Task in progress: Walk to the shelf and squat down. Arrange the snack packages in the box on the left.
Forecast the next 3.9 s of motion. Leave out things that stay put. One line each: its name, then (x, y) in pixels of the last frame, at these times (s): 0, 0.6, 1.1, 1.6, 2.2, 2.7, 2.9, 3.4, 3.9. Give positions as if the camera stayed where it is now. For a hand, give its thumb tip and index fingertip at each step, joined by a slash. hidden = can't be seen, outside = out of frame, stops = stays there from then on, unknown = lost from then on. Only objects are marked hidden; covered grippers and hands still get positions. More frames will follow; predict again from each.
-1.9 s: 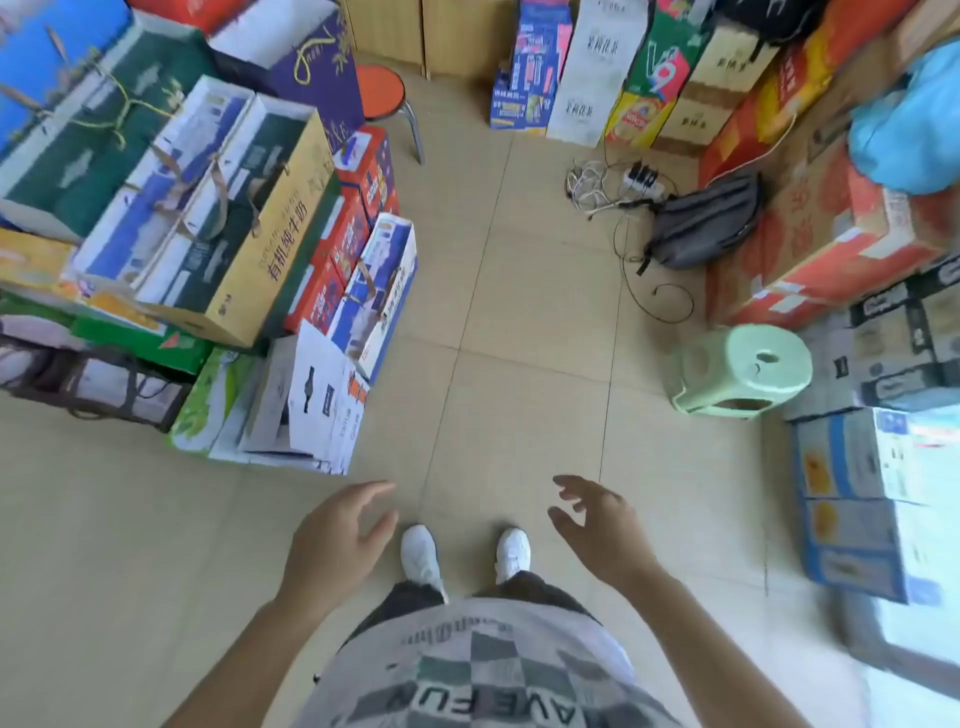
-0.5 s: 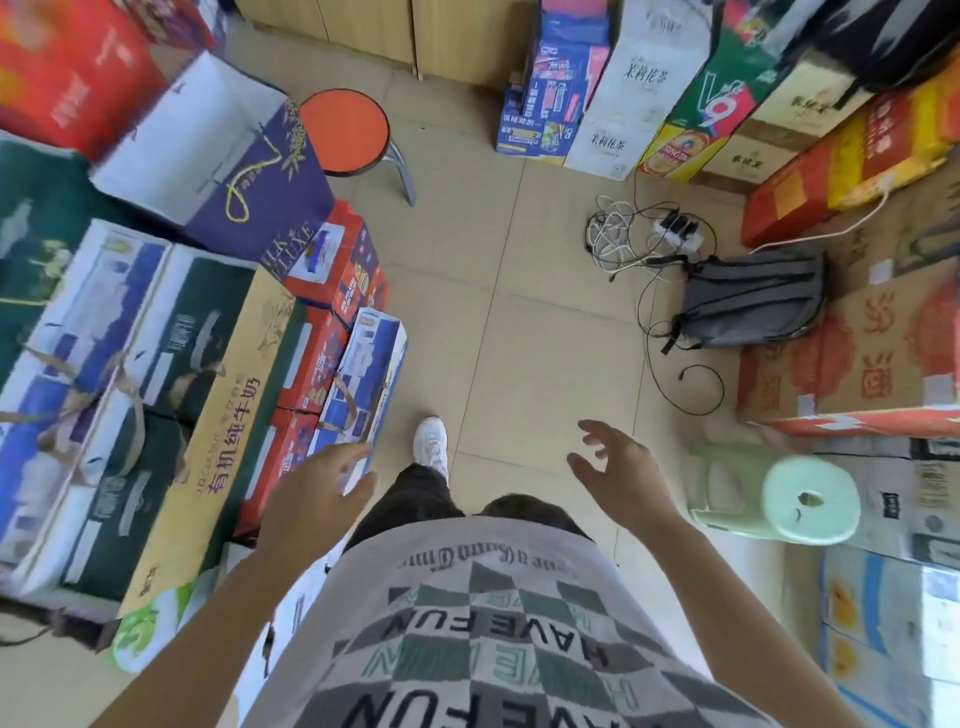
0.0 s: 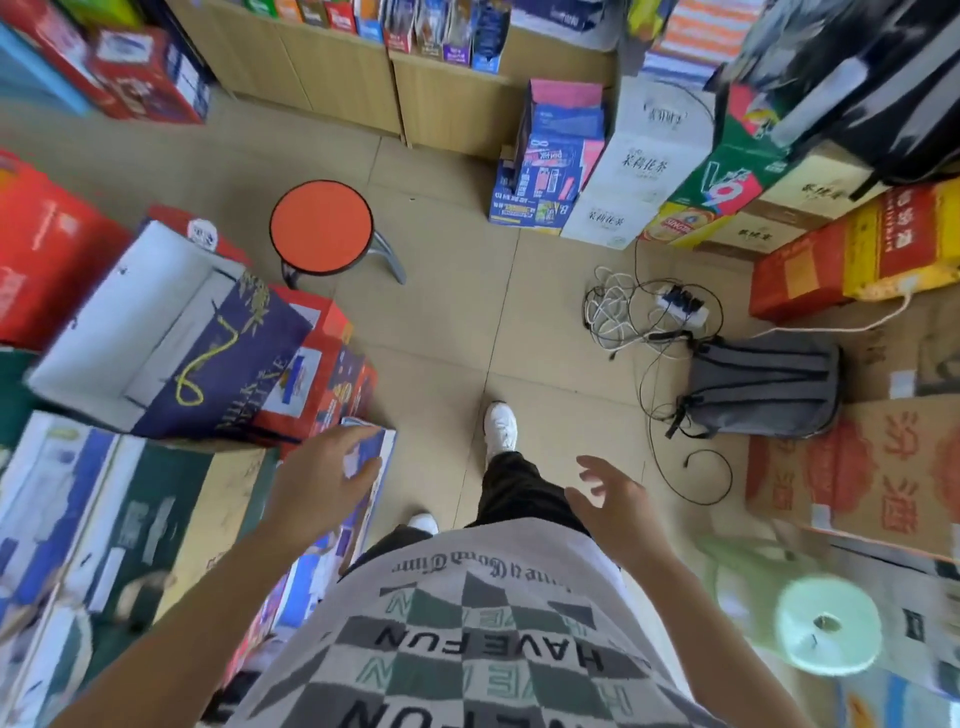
left hand: (376, 461)/(379, 434) (342, 230)/(341, 217) (313, 9)/(311, 2) outside outside outside outside outside outside
right hand: (569, 489)/(578, 458) (511, 171)/(513, 153) (480, 29)/(487, 26) outside outside outside (363, 8)/outside outside (343, 0)/outside

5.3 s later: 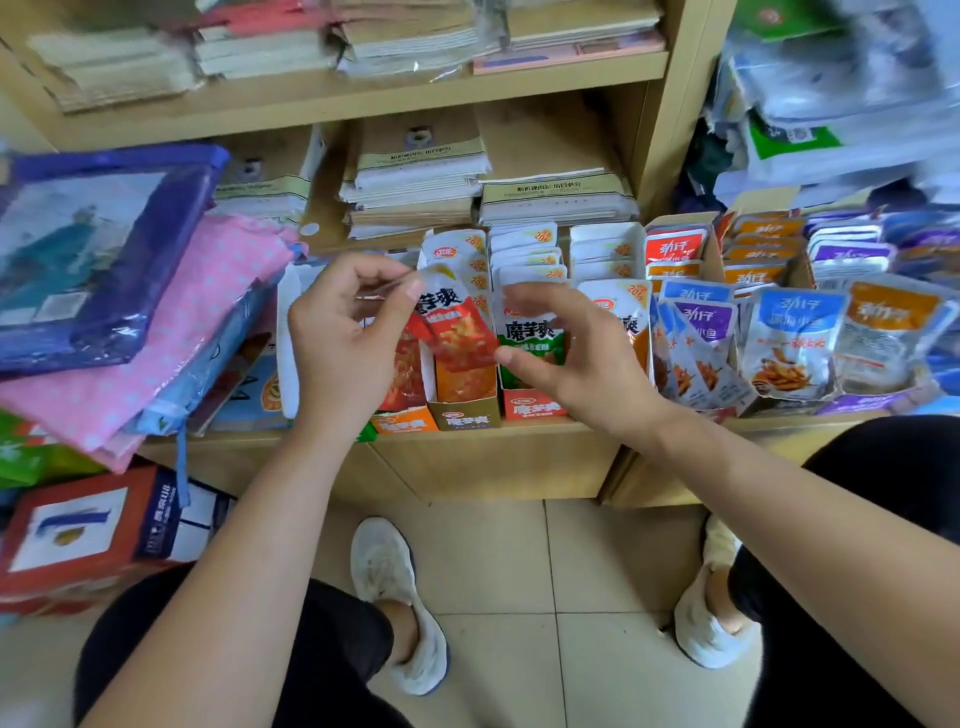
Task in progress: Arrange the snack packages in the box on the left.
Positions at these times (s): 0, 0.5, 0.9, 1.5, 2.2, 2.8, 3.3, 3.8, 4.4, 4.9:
red konjac snack packet: (453, 321) (571, 279) (612, 268) (638, 252) (643, 246) (646, 248) (642, 242) (524, 280) (523, 268) (523, 268)
green konjac snack packet: (531, 339) (531, 339) (531, 339) (538, 352) (542, 375) (540, 375) hidden hidden (533, 359) (534, 360)
left hand: (412, 275)/(402, 269) (470, 287)/(466, 248) (511, 336)/(512, 279) (556, 348)/(539, 322) (560, 371)/(549, 361) (553, 336)/(516, 259) (548, 370)/(539, 351) (548, 395)/(537, 356) (512, 338)/(515, 331) (506, 384)/(511, 371)
right hand: (500, 349)/(509, 294) (581, 290)/(586, 279) (621, 272)/(626, 256) (646, 250)/(649, 249) (651, 247)/(657, 244) (650, 249)/(660, 246) (649, 238)/(657, 246) (561, 278)/(551, 270) (573, 339)/(560, 310) (562, 297)/(564, 308)

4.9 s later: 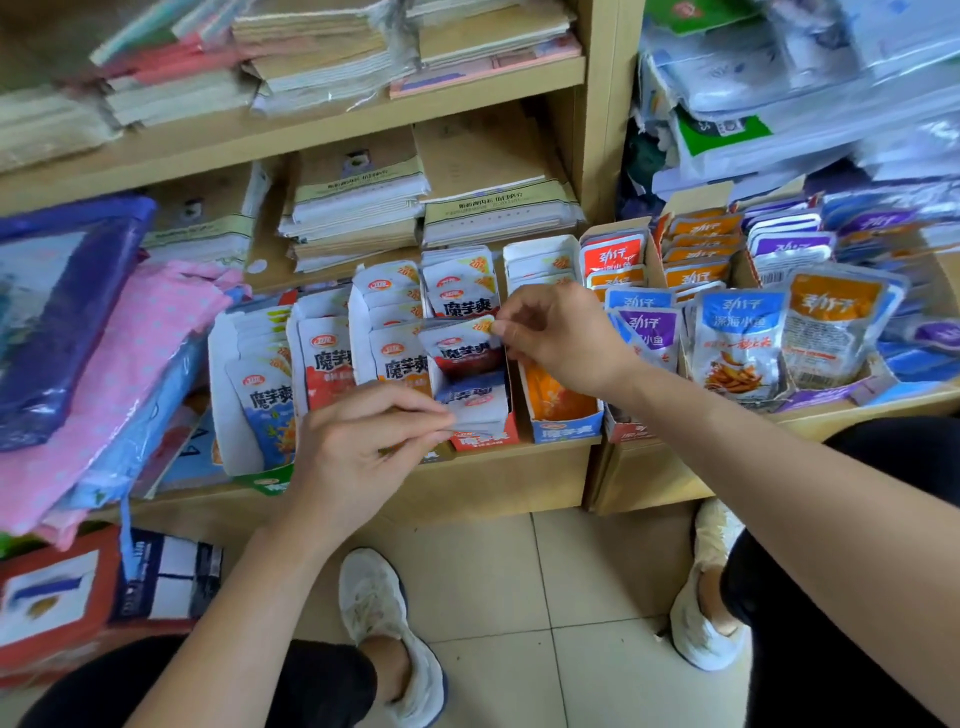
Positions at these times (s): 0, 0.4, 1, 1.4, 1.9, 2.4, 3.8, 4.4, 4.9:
green konjac snack packet: (472, 390) (472, 391) (473, 393) (403, 378) (430, 418) (563, 447) (651, 327) (691, 304) (656, 316)
gold konjac snack packets: hidden hidden hidden (443, 366) (496, 428) (634, 544) (618, 402) (641, 360) (599, 342)
left hand: (440, 423)/(443, 409) (452, 433)/(451, 417) (439, 396)/(443, 372) (332, 357)/(330, 338) (358, 375)/(362, 366) (506, 396)/(513, 389) (467, 337)/(444, 278) (561, 395)/(543, 390) (557, 337)/(545, 295)
right hand: (496, 321)/(501, 332) (494, 317)/(501, 327) (521, 363)/(494, 320) (499, 410)/(495, 306) (500, 475)/(500, 344) (575, 487)/(581, 415) (649, 357)/(656, 329) (680, 334)/(690, 309) (649, 352)/(625, 328)

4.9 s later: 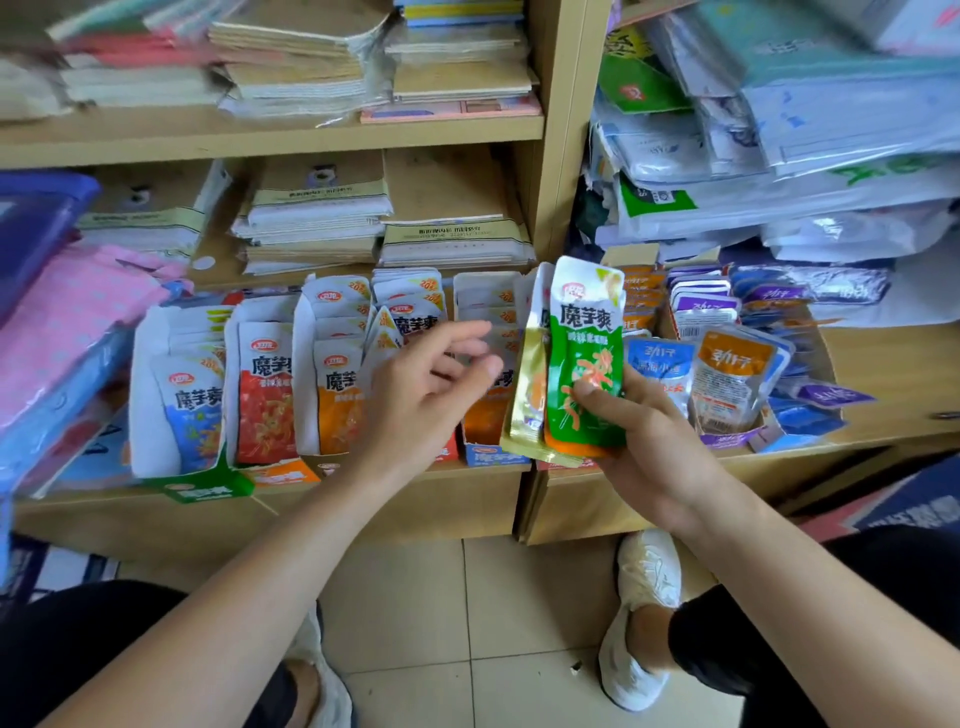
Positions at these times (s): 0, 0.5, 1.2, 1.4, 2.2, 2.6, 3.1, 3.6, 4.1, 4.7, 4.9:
green konjac snack packet: (585, 354) (560, 360) (432, 353) (431, 347) (461, 333) (471, 299) (513, 332) (621, 318) (650, 336) (652, 337) (657, 339)
gold konjac snack packets: (530, 372) (452, 353) (125, 336) (193, 334) (369, 396) (370, 371) (358, 370) (345, 369) (332, 368) stops
blue konjac snack packet: hidden (511, 336) (371, 359) (367, 349) (396, 330) (401, 302) (447, 328) (553, 312) (575, 331) (580, 328) (584, 327)
orange konjac snack packet: (576, 447) (533, 444) hidden hidden hidden hidden (488, 413) hidden hidden hidden hidden
left hand: (493, 364)/(487, 324) (441, 374)/(439, 340) (133, 374)/(134, 364) (201, 366)/(196, 354) (371, 416)/(364, 415) (383, 419)/(368, 379) (371, 407)/(374, 388) (389, 409)/(337, 331) (511, 388)/(486, 316) (540, 382)/(498, 388) (527, 378)/(494, 367)
right hand: (574, 387)/(557, 362) (544, 390)/(541, 365) (420, 386)/(420, 362) (417, 380)/(421, 356) (447, 363)/(454, 341) (460, 339)/(467, 314) (499, 361)/(495, 342) (594, 344)/(608, 325) (626, 358)/(637, 343) (632, 360)/(641, 345) (639, 361)/(646, 341)

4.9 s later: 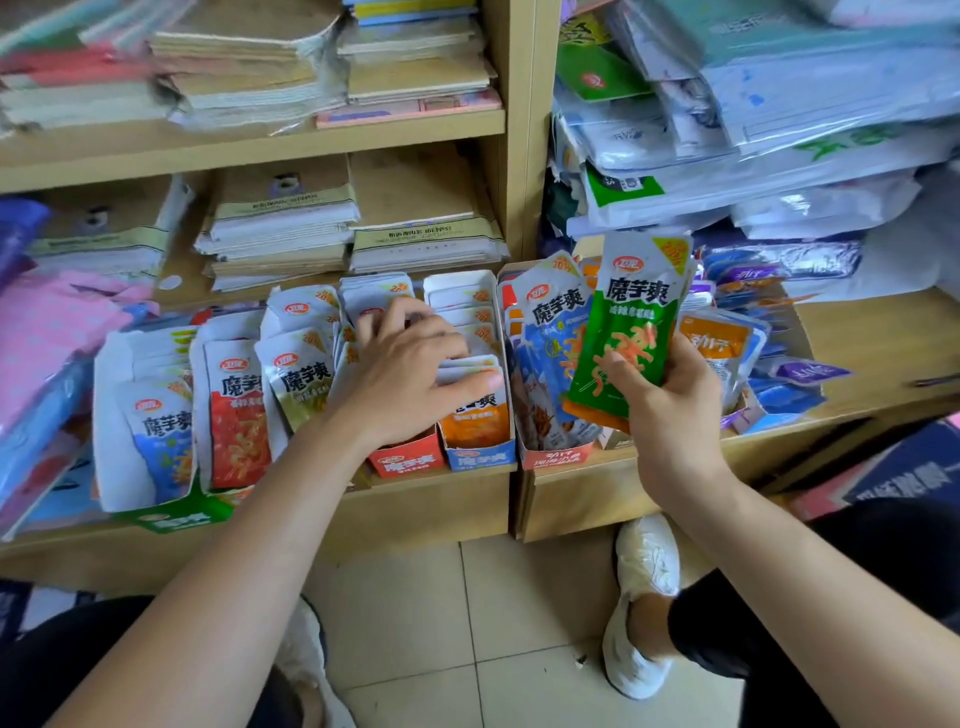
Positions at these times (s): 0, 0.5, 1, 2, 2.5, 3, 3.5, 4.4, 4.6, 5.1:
green konjac snack packet: (630, 329) (620, 325) (625, 323) (539, 264) (580, 271) (488, 289) (551, 242) (613, 254) (586, 257) (439, 312)
blue konjac snack packet: (554, 323) (549, 322) (554, 318) (440, 294) (434, 317) (418, 300) (445, 309) hidden hidden hidden
orange konjac snack packet: hidden hidden hidden (520, 361) (554, 372) (472, 366) (506, 330) (553, 340) (528, 347) (394, 399)
left hand: (500, 379)/(469, 369) (496, 407)/(470, 413) (477, 351)/(463, 344) (459, 436)/(460, 429) (461, 432)/(460, 427) (457, 435)/(456, 431) (458, 417)/(459, 411) (485, 366)/(488, 309) (449, 349)/(453, 289) (274, 380)/(255, 323)
right hand: (613, 353)/(619, 331) (605, 352)/(611, 341) (609, 349)/(616, 335) (523, 302)/(526, 290) (559, 304)/(558, 284) (480, 319)/(487, 313) (523, 279)/(525, 277) (579, 285)/(575, 280) (551, 288)/(548, 285) (417, 355)/(417, 345)

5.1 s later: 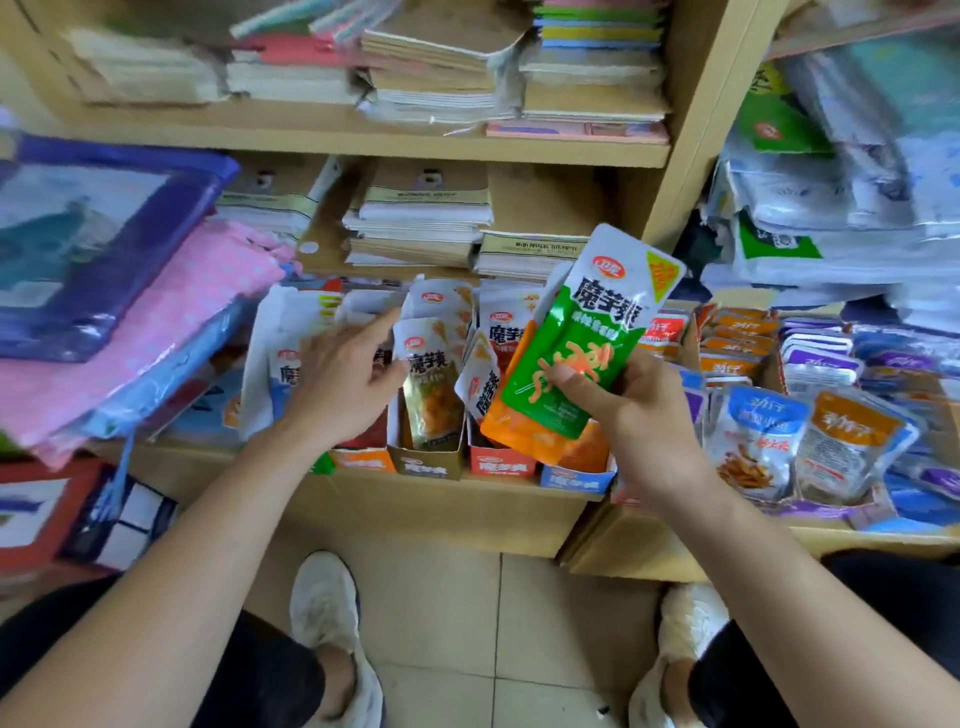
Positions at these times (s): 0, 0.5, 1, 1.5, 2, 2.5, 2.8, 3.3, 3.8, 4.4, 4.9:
green konjac snack packet: (590, 333) (584, 317) (519, 318) (523, 318) (536, 316) (549, 313) (557, 315) (562, 317) (552, 318) (555, 318) (560, 319)
gold konjac snack packets: (429, 383) (429, 383) (429, 383) (429, 383) (420, 414) (418, 439) stops
orange konjac snack packet: (525, 405) (520, 375) (460, 375) (484, 383) (495, 382) (498, 384) stops
left hand: (407, 358)/(401, 303) (446, 369)/(471, 345) (418, 339)/(457, 336) (421, 384)/(427, 344) (404, 418)/(412, 410) (416, 402)/(426, 388) (450, 413)/(439, 334) (470, 431)/(435, 367) (417, 454)/(414, 427) (434, 370)/(439, 304) (435, 351)/(430, 348)
right hand: (559, 369)/(558, 359) (559, 347)/(567, 366) (497, 352)/(510, 356) (518, 352)/(519, 346) (526, 349)/(529, 342) (535, 343)/(533, 331) (547, 346)/(545, 335) (549, 349)/(550, 336) (539, 350)/(539, 336) (542, 348)/(542, 334) (547, 350)/(548, 336)

